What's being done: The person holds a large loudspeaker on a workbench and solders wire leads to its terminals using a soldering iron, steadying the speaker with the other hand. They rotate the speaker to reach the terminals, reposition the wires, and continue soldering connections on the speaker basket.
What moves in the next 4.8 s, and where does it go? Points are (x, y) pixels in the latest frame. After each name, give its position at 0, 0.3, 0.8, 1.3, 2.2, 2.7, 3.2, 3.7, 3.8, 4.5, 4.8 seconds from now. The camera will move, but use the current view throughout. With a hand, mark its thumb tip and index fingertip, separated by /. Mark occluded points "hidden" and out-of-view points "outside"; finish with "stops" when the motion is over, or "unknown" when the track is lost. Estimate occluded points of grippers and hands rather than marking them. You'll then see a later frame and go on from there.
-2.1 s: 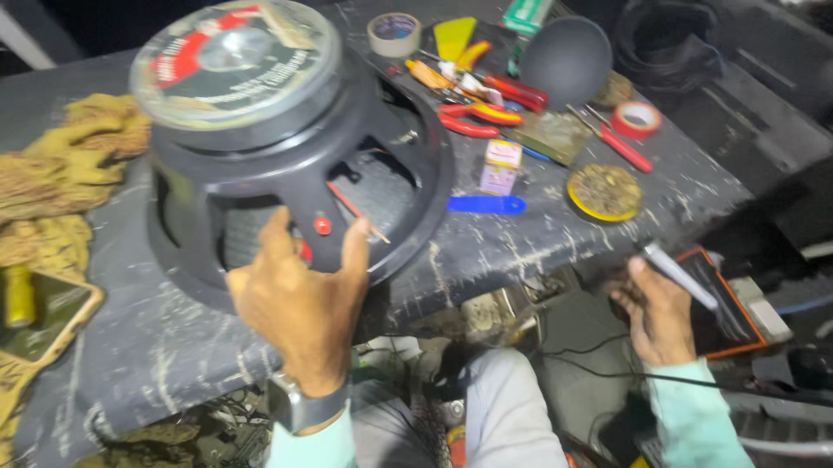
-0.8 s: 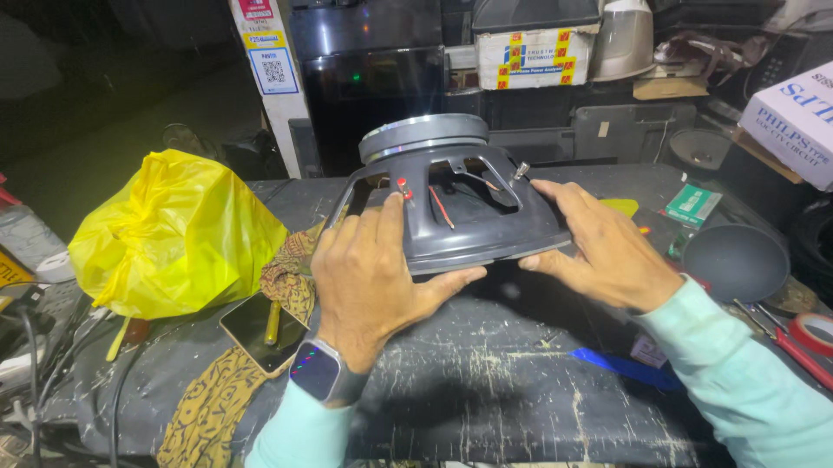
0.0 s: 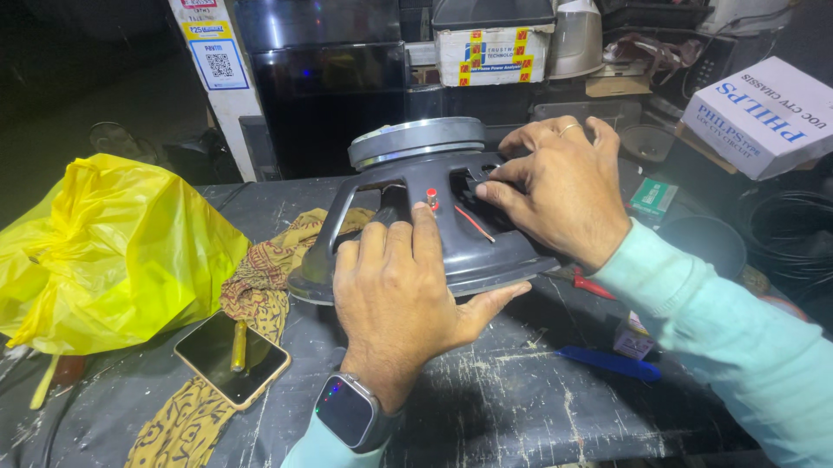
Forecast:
left hand: (526, 291)/(423, 211) (529, 298)/(425, 217) (529, 295)/(423, 215) (534, 297)/(429, 216) (519, 276)/(411, 201) (518, 290)/(411, 211) (507, 295)/(405, 217) (502, 299)/(403, 219) (500, 293)/(395, 215) (493, 296)/(387, 219) (495, 289)/(387, 214)
right hand: (483, 194)/(494, 182) (494, 196)/(511, 194) (521, 192)/(500, 171) (521, 198)/(522, 186) (525, 184)/(513, 122) (527, 198)/(507, 126) (528, 190)/(521, 146) (528, 186)/(538, 144) (521, 190)/(522, 142) (523, 191)/(520, 137) (522, 195)/(517, 125)

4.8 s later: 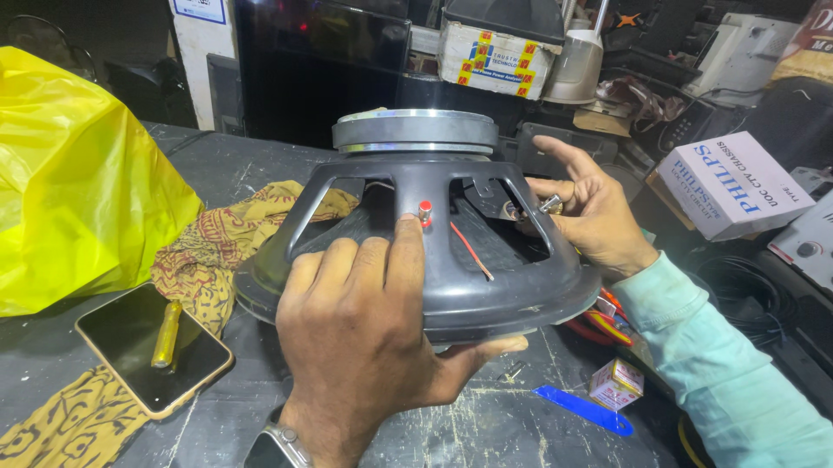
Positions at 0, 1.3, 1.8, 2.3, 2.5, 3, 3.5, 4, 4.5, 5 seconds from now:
large black loudspeaker: (416, 218) (411, 226) (414, 227) (410, 229) (413, 230) (411, 236) (404, 230) (398, 232) stops
left hand: (522, 343)/(403, 222) (549, 356)/(434, 228) (540, 365)/(432, 231) (539, 362)/(430, 232) (542, 363)/(433, 234) (524, 368)/(424, 244) (517, 363)/(420, 241) (511, 363)/(410, 244) (526, 369)/(416, 242) (523, 372)/(422, 245)
right hand: (535, 222)/(542, 144) (559, 230)/(558, 225) (548, 237)/(560, 225) (537, 240)/(540, 220) (545, 232)/(570, 231) (533, 250)/(547, 247) (536, 247)/(528, 228) (578, 238)/(578, 215) (594, 200)/(571, 181) (580, 250)/(582, 225)

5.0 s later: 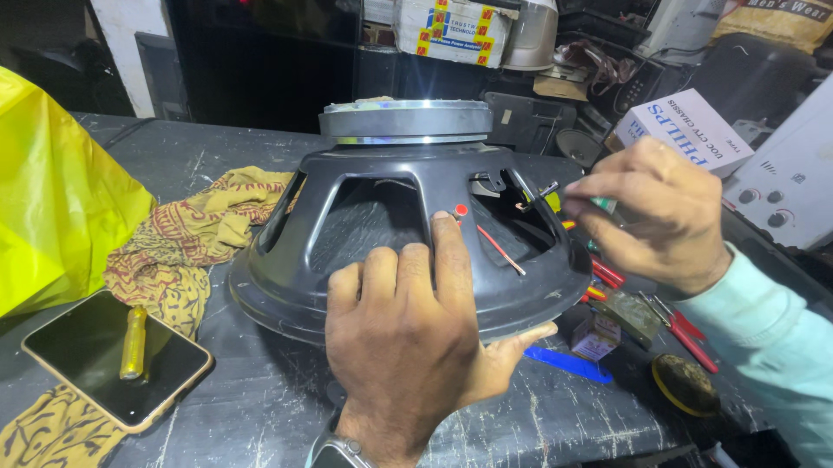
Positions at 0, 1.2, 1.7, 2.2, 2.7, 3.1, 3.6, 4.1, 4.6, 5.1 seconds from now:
large black loudspeaker: (409, 212) (410, 211) (410, 211) (409, 213) (415, 212) (403, 209) (399, 197) (398, 229) (400, 297) (402, 305)
left hand: (545, 334)/(437, 221) (546, 332)/(437, 213) (544, 334)/(435, 209) (534, 335)/(429, 209) (514, 322)/(401, 199) (428, 288)/(407, 204) (372, 249)/(399, 176) (448, 349)/(362, 211) outside/(348, 351) outside/(300, 366)
right hand: (580, 213)/(583, 188) (541, 229)/(525, 211) (538, 219)/(536, 204) (528, 241)/(514, 198) (578, 289)/(551, 204) (503, 269)/(528, 222) (504, 258)/(533, 204) (491, 330)/(524, 240) (489, 404)/(500, 336) (490, 430)/(500, 355)

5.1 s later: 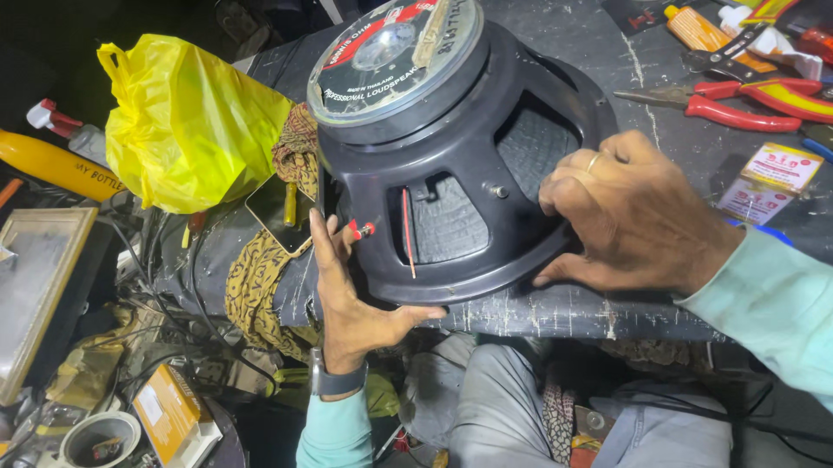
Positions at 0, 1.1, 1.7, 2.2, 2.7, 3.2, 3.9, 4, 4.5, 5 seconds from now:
large black loudspeaker: (449, 156) (443, 149) (438, 144) (460, 121) (451, 130) stops
left hand: (451, 313)/(310, 212) (323, 135)/(331, 135) (336, 163)/(355, 186) (394, 167)/(398, 202) (378, 213)/(359, 184) (517, 213)/(523, 154) (513, 219)/(505, 192) (515, 226)/(510, 206) (492, 244)/(484, 242) (483, 244)/(474, 244)
right hand: (542, 287)/(553, 202) (528, 235)/(567, 156) (582, 111)/(597, 70) (630, 38)/(624, 8) (670, 103)/(670, 102) (648, 122)/(638, 115) (664, 139)/(656, 104) (672, 132)/(664, 99) (574, 159)/(571, 121) (609, 137)/(584, 122)

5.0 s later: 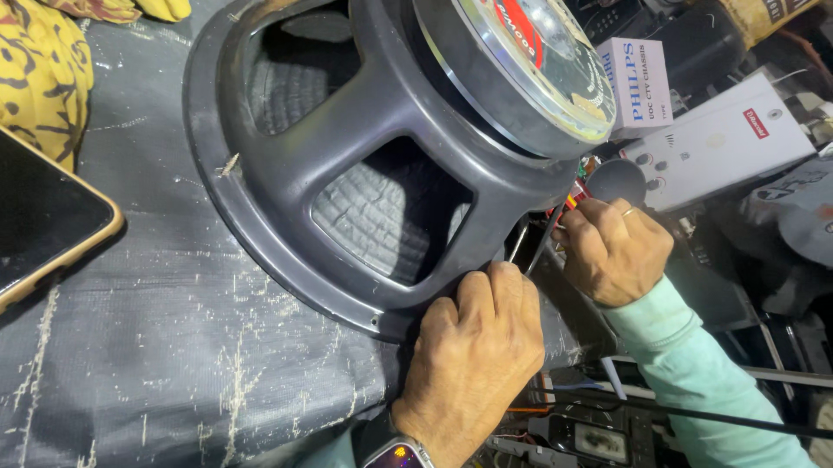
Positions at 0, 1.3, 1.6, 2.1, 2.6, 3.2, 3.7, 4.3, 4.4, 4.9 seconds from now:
left hand: (494, 307)/(488, 307) (501, 291)/(490, 229) (554, 296)/(542, 219) (534, 229)/(525, 219) (508, 226)/(508, 217) (527, 220)/(508, 217) (504, 269)/(499, 259) (570, 261)/(561, 231) (577, 246)/(585, 220) (531, 278)/(525, 274)
right hand: (560, 224)/(569, 212) (561, 225)/(569, 212) (551, 226)/(563, 212) (545, 227)/(561, 225) (556, 225)/(563, 230) (550, 211)/(554, 232) (580, 230)/(555, 246) (576, 223)/(567, 212) (571, 220)/(562, 209) (571, 248)/(582, 226)

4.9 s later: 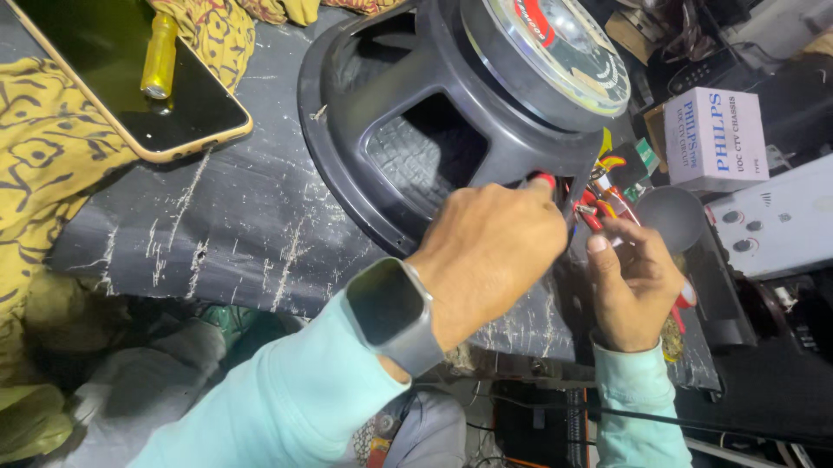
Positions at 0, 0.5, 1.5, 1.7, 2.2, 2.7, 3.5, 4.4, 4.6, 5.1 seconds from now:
soldering iron with pale blue handle: (646, 399) (646, 399) (646, 399) (646, 399) (646, 399) (646, 399) (644, 395) outside outside (751, 400)
left hand: (534, 238)/(530, 236) (520, 197)/(534, 174) (544, 209)/(548, 194) (547, 241)/(539, 234) (493, 278)/(496, 254) (546, 241)/(533, 241) (513, 222)/(508, 203) (504, 225)/(502, 208) (479, 231)/(478, 217) (530, 216)/(519, 201)
right hand: (592, 240)/(606, 223) (600, 285)/(616, 275) (591, 290)/(608, 279) (589, 289)/(605, 277) (588, 290)/(602, 283) (585, 290)/(599, 284) (708, 423)/(646, 402) outside outside (780, 406)/(777, 425)

